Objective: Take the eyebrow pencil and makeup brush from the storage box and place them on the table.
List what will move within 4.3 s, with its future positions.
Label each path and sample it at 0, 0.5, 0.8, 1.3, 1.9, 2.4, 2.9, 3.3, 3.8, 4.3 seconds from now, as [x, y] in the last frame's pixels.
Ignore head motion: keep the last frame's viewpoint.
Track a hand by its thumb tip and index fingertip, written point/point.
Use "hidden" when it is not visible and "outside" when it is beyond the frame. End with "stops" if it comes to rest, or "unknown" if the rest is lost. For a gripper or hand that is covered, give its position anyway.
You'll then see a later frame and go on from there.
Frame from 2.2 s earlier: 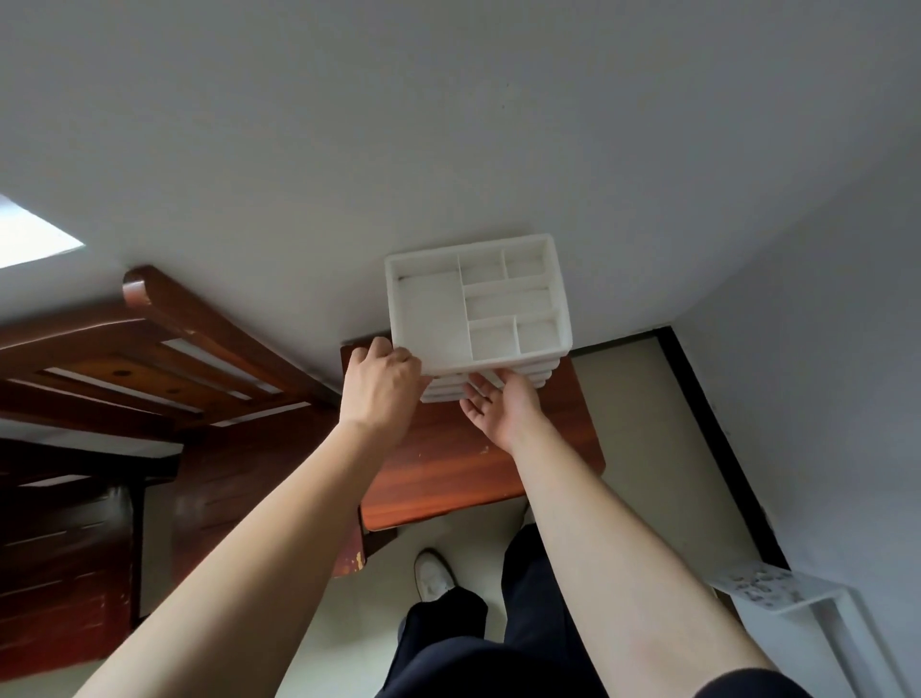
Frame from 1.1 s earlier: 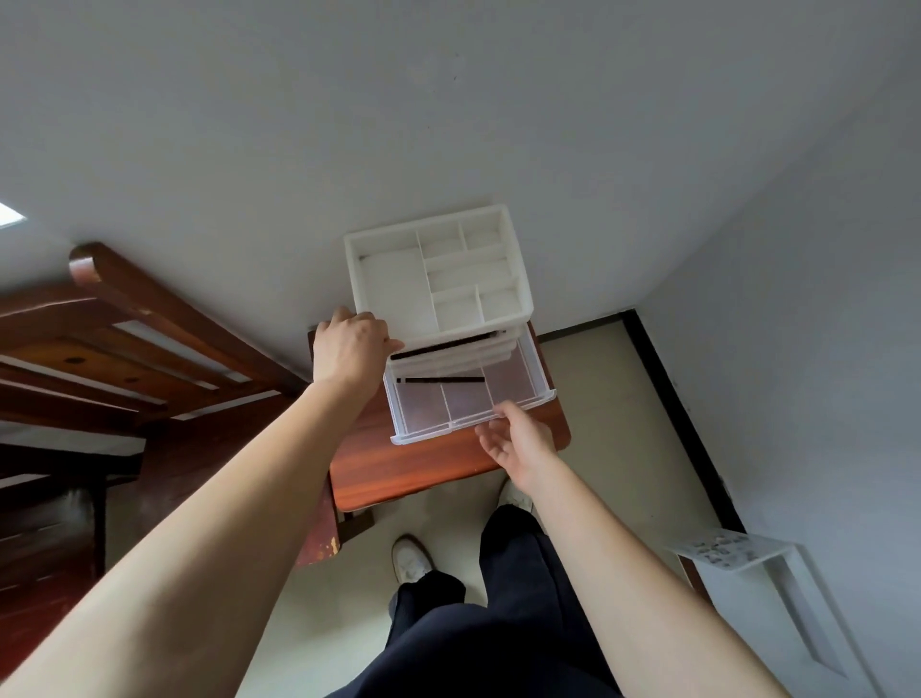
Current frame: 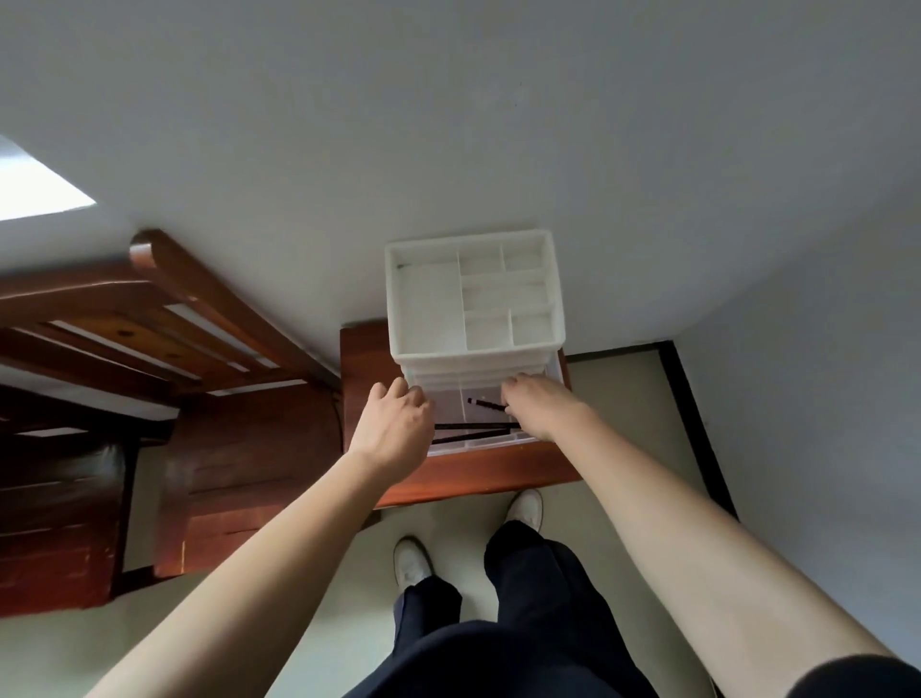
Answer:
clear plastic drawer: [482, 414] [482, 414] [482, 414] [481, 392] [479, 368] [490, 368] hidden hidden hidden hidden
black eyebrow pencil: [497, 407] [525, 374] [552, 386] [528, 426] [515, 378] [372, 397] outside hidden hidden hidden
pair of black eyebrow pencils: [468, 432] [488, 431] [488, 432] [441, 425] [454, 387] [232, 458] hidden hidden hidden hidden
left hand: [420, 430]/[415, 429] [475, 446]/[464, 425] [474, 447]/[465, 424] [418, 422]/[407, 418] [433, 403]/[431, 378] [263, 454]/[263, 432] outside unknown
right hand: [518, 406]/[510, 397] [534, 384]/[529, 379] [553, 388]/[549, 390] [529, 429]/[525, 428] [528, 384]/[507, 357] [363, 405]/[353, 406] outside unknown

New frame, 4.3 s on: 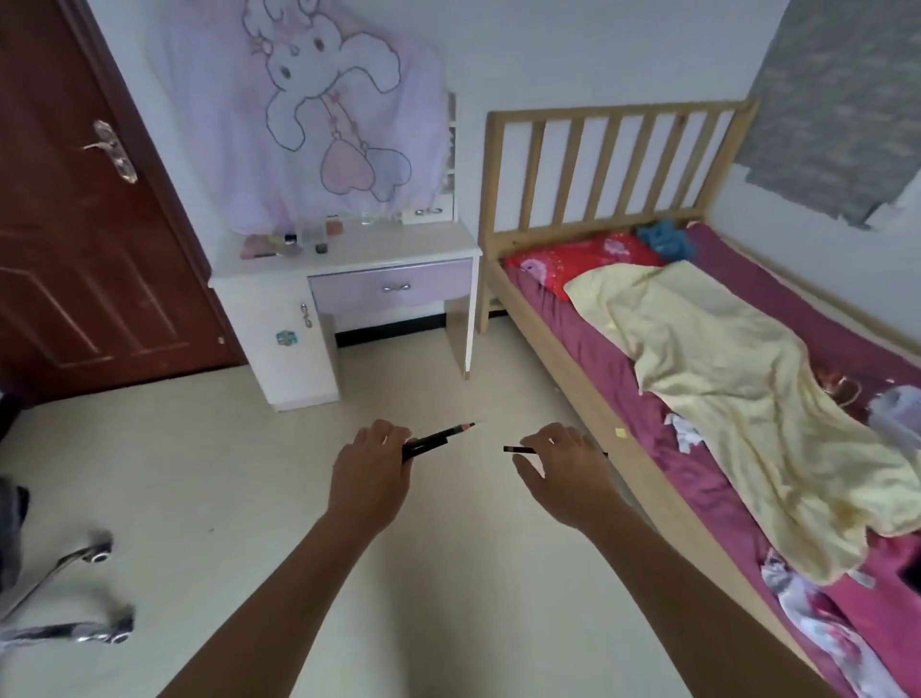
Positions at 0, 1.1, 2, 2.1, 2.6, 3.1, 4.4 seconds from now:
black eyebrow pencil: [535, 450] [462, 211] [386, 215] [377, 223] [356, 221] [356, 221] hidden
pair of black eyebrow pencils: [422, 445] [412, 225] [348, 230] [344, 232] [349, 221] hidden hidden
left hand: [405, 463]/[403, 449] [404, 230]/[402, 225] [348, 228]/[344, 239] [346, 231]/[341, 239] [341, 214]/[336, 219] [324, 180]/[303, 179] unknown
right hand: [521, 456]/[530, 454] [458, 219]/[462, 225] [381, 221]/[384, 224] [373, 226]/[374, 232] [374, 211]/[374, 217] [346, 184]/[337, 182] unknown

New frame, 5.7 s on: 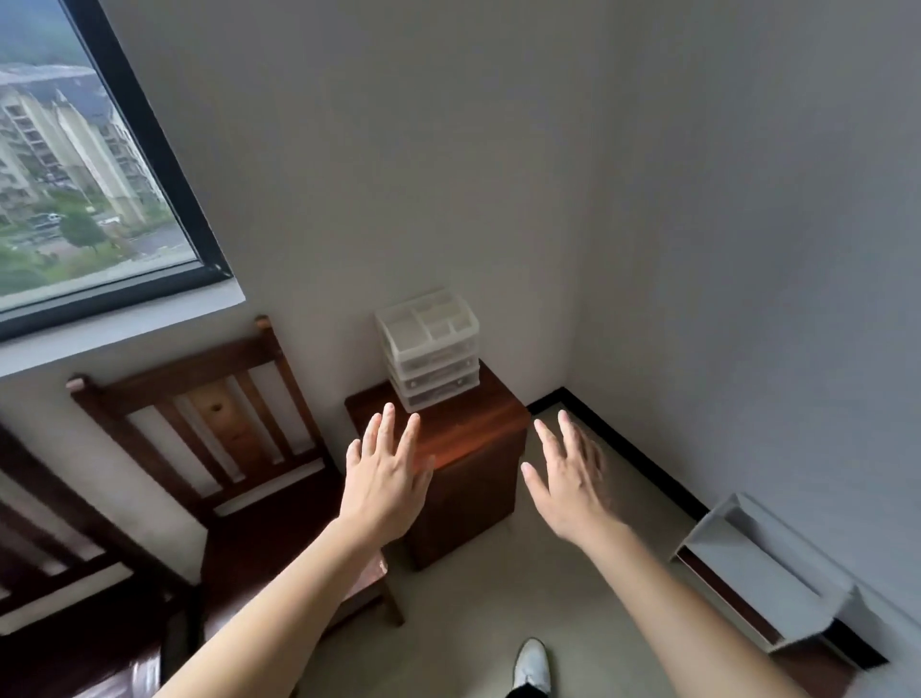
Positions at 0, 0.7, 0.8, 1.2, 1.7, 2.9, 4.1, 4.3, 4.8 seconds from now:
clear plastic drawer: [439, 376] [439, 376] [439, 376] [448, 375] [456, 382] stops
pair of yellow makeup brushes: hidden hidden hidden hidden hidden [442, 355] [451, 400] stops
left hand: [430, 459]/[412, 416] [428, 362]/[424, 330] [421, 367]/[422, 338] [411, 380]/[414, 350] [416, 375]/[416, 347] [419, 373]/[418, 354] [433, 415]/[445, 404] [436, 412]/[439, 405] [456, 407]/[447, 406]
right hand: [526, 462]/[541, 421] [473, 369]/[477, 364] [469, 375]/[469, 369] [448, 386]/[447, 377] [468, 406]/[458, 393] [480, 388]/[484, 398] [466, 393]/[443, 370] [463, 387]/[449, 374] [469, 376]/[469, 378]

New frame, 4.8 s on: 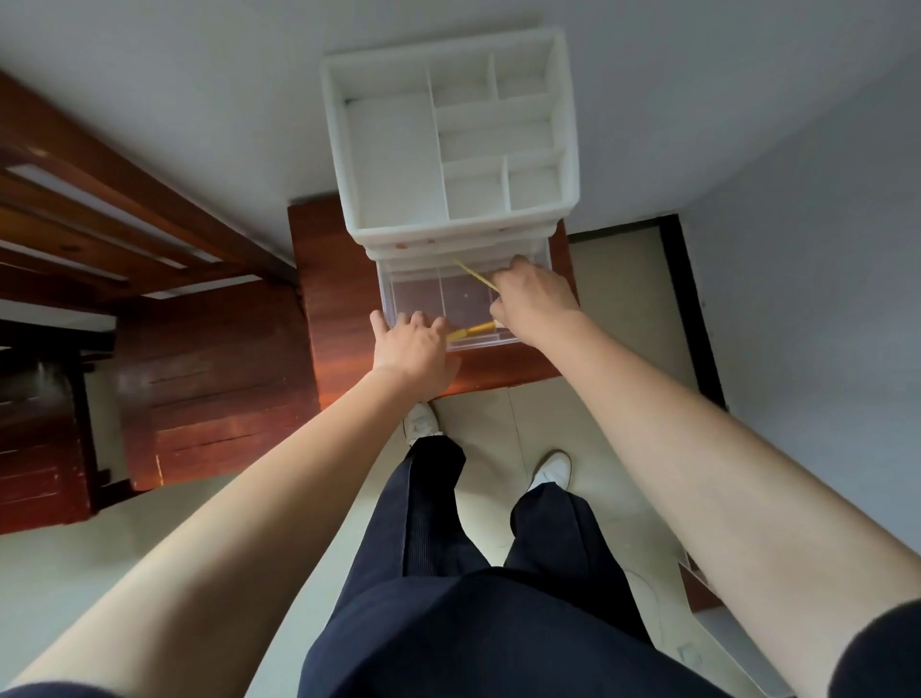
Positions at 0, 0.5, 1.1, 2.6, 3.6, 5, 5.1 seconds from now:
clear plastic drawer: [466, 302] [466, 302] [464, 290] [436, 306] stops
pair of yellow makeup brushes: [463, 332] [481, 324] [430, 335] outside outside outside outside
thin yellow makeup brush: [486, 282] [551, 303] [541, 283] outside outside outside outside
left hand: [455, 352]/[444, 327] [468, 349]/[460, 322] [408, 344]/[400, 337] outside outside outside outside
right hand: [504, 292]/[504, 286] [562, 319]/[567, 331] [538, 301]/[529, 316] outside outside outside outside

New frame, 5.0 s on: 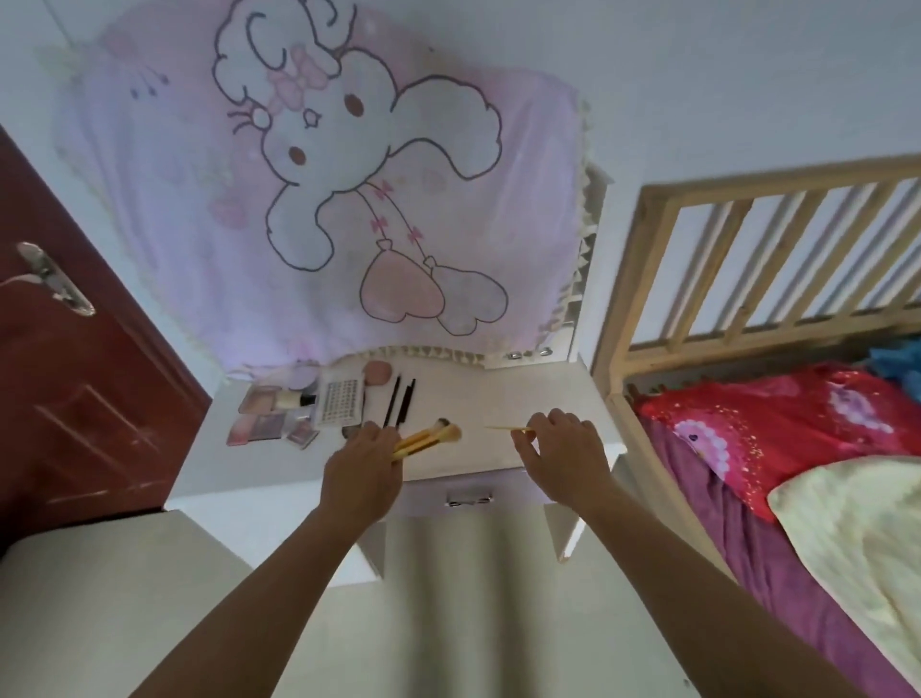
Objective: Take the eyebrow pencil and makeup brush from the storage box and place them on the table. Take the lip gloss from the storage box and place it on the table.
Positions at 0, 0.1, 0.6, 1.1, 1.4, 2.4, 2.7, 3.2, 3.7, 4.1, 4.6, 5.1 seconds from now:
pair of yellow makeup brushes: [414, 443] [403, 425] [400, 401] [407, 427] [407, 427] hidden hidden hidden hidden hidden hidden hidden
thin yellow makeup brush: [517, 429] [494, 419] [456, 395] [418, 419] [418, 419] hidden hidden hidden hidden hidden hidden hidden
left hand: [394, 448]/[394, 449] [385, 425]/[384, 429] [386, 384]/[383, 391] [390, 369]/[390, 381] [416, 304]/[416, 290] unknown
right hand: [522, 433]/[538, 447] [496, 415]/[510, 428] [442, 389]/[440, 399] [428, 378]/[431, 387] [471, 333]/[489, 321] unknown

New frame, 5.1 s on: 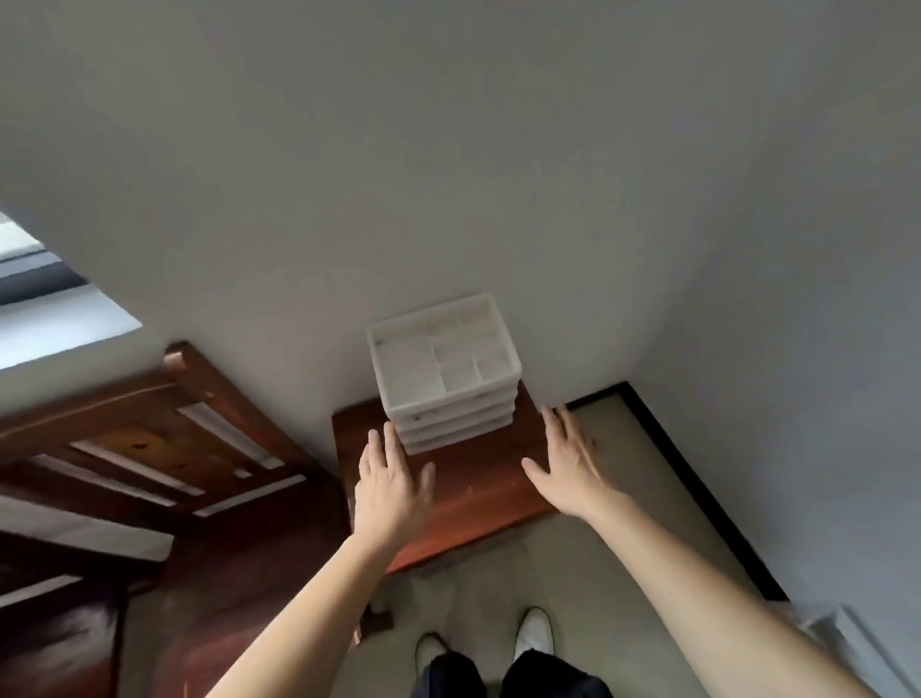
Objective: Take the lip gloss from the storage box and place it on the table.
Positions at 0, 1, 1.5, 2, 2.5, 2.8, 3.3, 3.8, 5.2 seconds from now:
clear plastic drawer: [458, 436] [459, 442] [461, 460] [454, 461] [452, 455] [459, 443] stops
black-capped lip gloss tubes: hidden hidden [475, 454] [469, 464] [465, 470] [489, 445] [526, 440] [525, 441] [498, 465]
white lip gloss tube with black cap: hidden hidden [455, 462] [455, 462] [455, 462] [455, 462] [471, 466] hidden [431, 468]
pink lip gloss tube: hidden hidden [422, 452] [422, 452] [422, 452] [422, 452] [446, 470] [470, 489] [432, 496]
left hand: [432, 462]/[385, 423] [430, 477]/[404, 457] [429, 507]/[413, 494] [421, 503]/[413, 496] [424, 500]/[413, 495] [451, 482]/[442, 464] [498, 487]/[474, 467] [495, 492]/[462, 478] [425, 486]/[423, 482]
right hand: [523, 457]/[548, 402] [499, 459]/[520, 423] [520, 481]/[528, 465] [469, 475]/[467, 448] [466, 477]/[467, 462] [481, 445]/[485, 428] [519, 437]/[521, 427] [518, 437]/[520, 428] [490, 466]/[488, 453]

